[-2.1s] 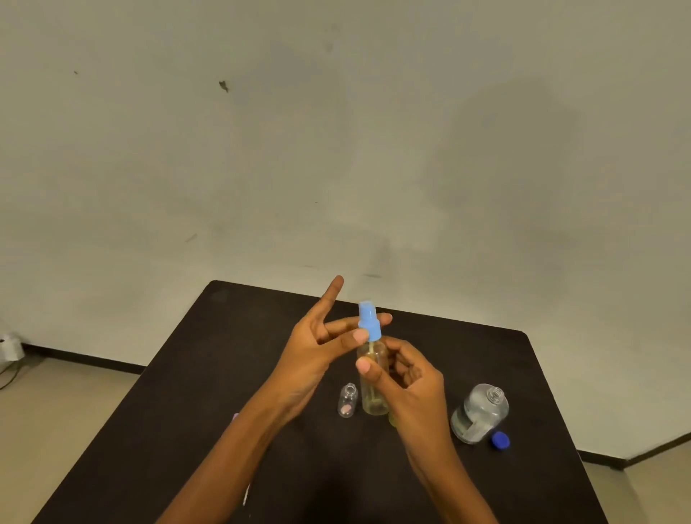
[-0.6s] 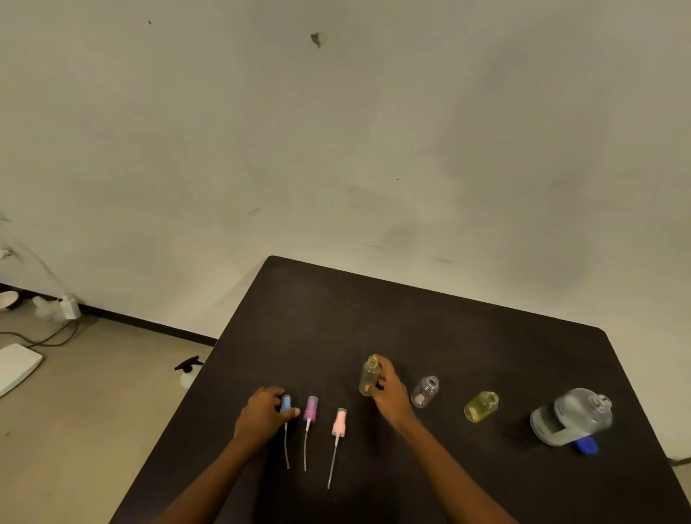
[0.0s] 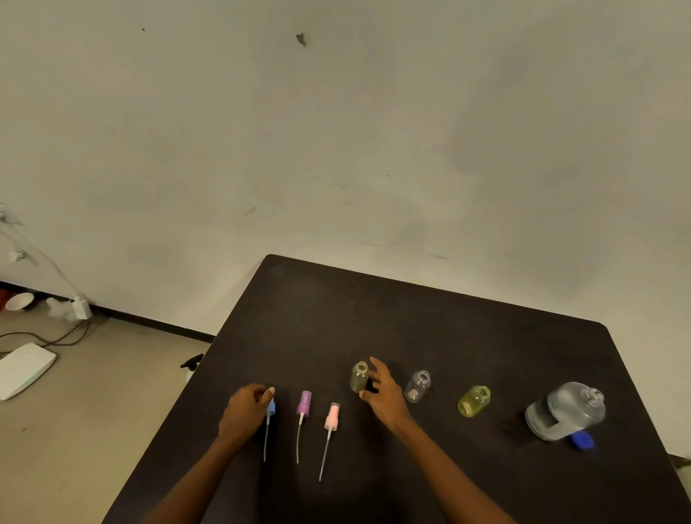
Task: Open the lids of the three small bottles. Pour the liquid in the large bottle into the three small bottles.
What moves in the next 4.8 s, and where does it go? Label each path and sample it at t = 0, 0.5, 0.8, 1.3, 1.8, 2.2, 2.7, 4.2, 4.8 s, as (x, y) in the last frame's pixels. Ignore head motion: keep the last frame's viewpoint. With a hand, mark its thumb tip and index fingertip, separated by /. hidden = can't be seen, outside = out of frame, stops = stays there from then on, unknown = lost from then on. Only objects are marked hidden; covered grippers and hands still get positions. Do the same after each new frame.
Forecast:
small yellow bottle: (474, 401) (474, 401) (474, 401) (474, 401) (474, 401) (480, 397) (523, 376) (653, 310) (645, 311)
large clear bottle: (564, 411) (564, 411) (564, 411) (564, 411) (564, 411) (564, 411) (562, 404) outside outside
left hand: (272, 390)/(272, 397) (252, 392)/(256, 403) (242, 392)/(246, 404) (315, 398)/(314, 378) (487, 421)/(464, 378) (499, 407)/(483, 386) (551, 373)/(528, 346) outside outside/(690, 262)
right hand: (360, 393)/(371, 357) (369, 417)/(376, 381) (372, 430)/(372, 402) (401, 444)/(399, 437) (510, 483)/(503, 474) (571, 458)/(585, 452) (544, 410)/(574, 386) (634, 261)/outside (668, 262)/outside

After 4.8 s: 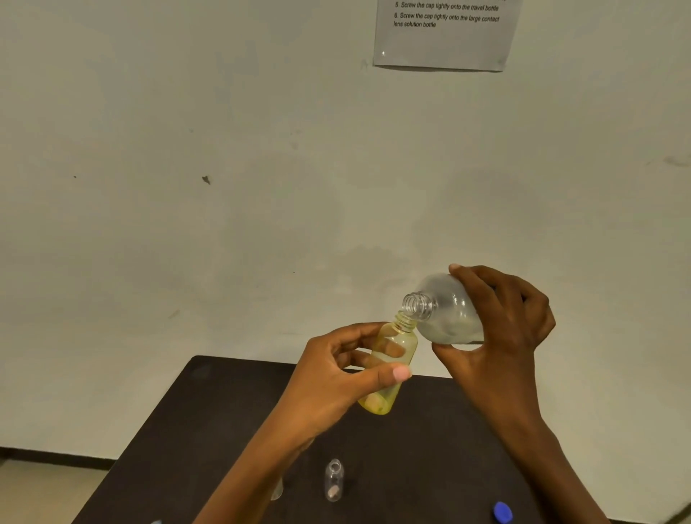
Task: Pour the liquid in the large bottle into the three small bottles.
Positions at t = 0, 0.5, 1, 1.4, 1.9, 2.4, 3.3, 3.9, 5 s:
left hand: (419, 373)/(405, 327) (409, 376)/(401, 331) (405, 376)/(400, 333) (405, 375)/(399, 331) (405, 371)/(400, 329) stops

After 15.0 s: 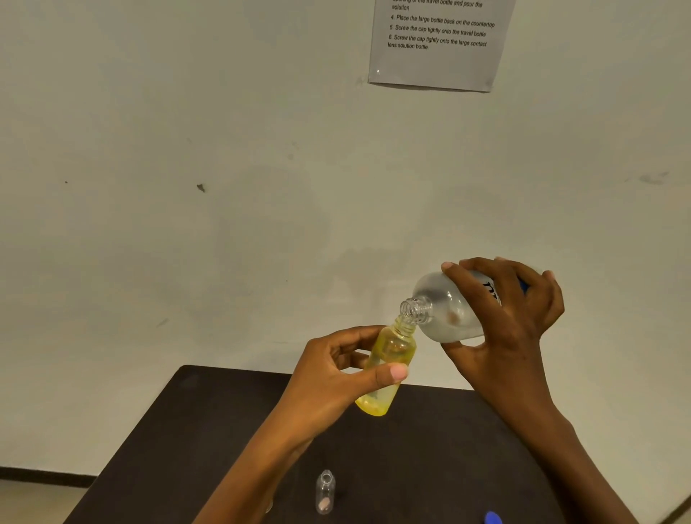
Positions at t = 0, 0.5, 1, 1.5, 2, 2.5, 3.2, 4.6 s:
small yellow bottle: (385, 367) (385, 364) (385, 365) (385, 364) (385, 366) (384, 366) (397, 371) (409, 482)
large clear bottle: (458, 307) (458, 305) (457, 306) (457, 304) (458, 305) (459, 305) (460, 316) (456, 516)
left hand: (409, 369)/(404, 329) (407, 366)/(402, 326) (406, 364)/(401, 323) (407, 362)/(400, 325) (409, 362)/(400, 325) (407, 365)/(404, 331) (414, 375)/(407, 336) (404, 504)/(402, 477)
right hand: (437, 321)/(449, 262) (436, 318)/(450, 261) (439, 320)/(447, 262) (437, 317)/(448, 260) (439, 319)/(448, 259) (437, 318)/(449, 260) (439, 333)/(449, 274) outside/(453, 488)

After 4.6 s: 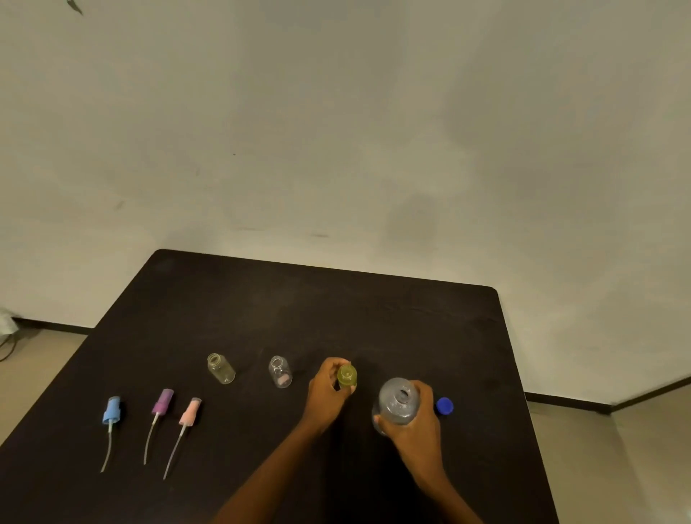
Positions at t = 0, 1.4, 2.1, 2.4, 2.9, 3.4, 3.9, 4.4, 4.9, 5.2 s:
small clear bottle with pink base: (281, 372) (275, 359) (242, 233) (206, 206) (165, 193) (180, 193) (188, 199) (181, 200) stops
large clear bottle: (396, 406) (395, 398) (383, 205) (358, 111) (316, 81) (317, 85) (316, 84) (317, 82) (320, 82) (324, 85)
left hand: (353, 389)/(352, 367) (286, 359)/(270, 346) (258, 224)/(254, 185) (231, 199)/(206, 143) (173, 200)/(188, 127) (209, 191)/(179, 125) (210, 196)/(190, 133) (190, 203)/(196, 135) (188, 207)/(206, 139) (185, 208)/(207, 145)
right hand: (371, 419)/(399, 382) (372, 409)/(404, 373) (331, 229)/(395, 146) (306, 165)/outside (278, 142)/outside (287, 137)/outside (294, 131)/outside (299, 132)/outside (305, 128)/outside (309, 133)/outside

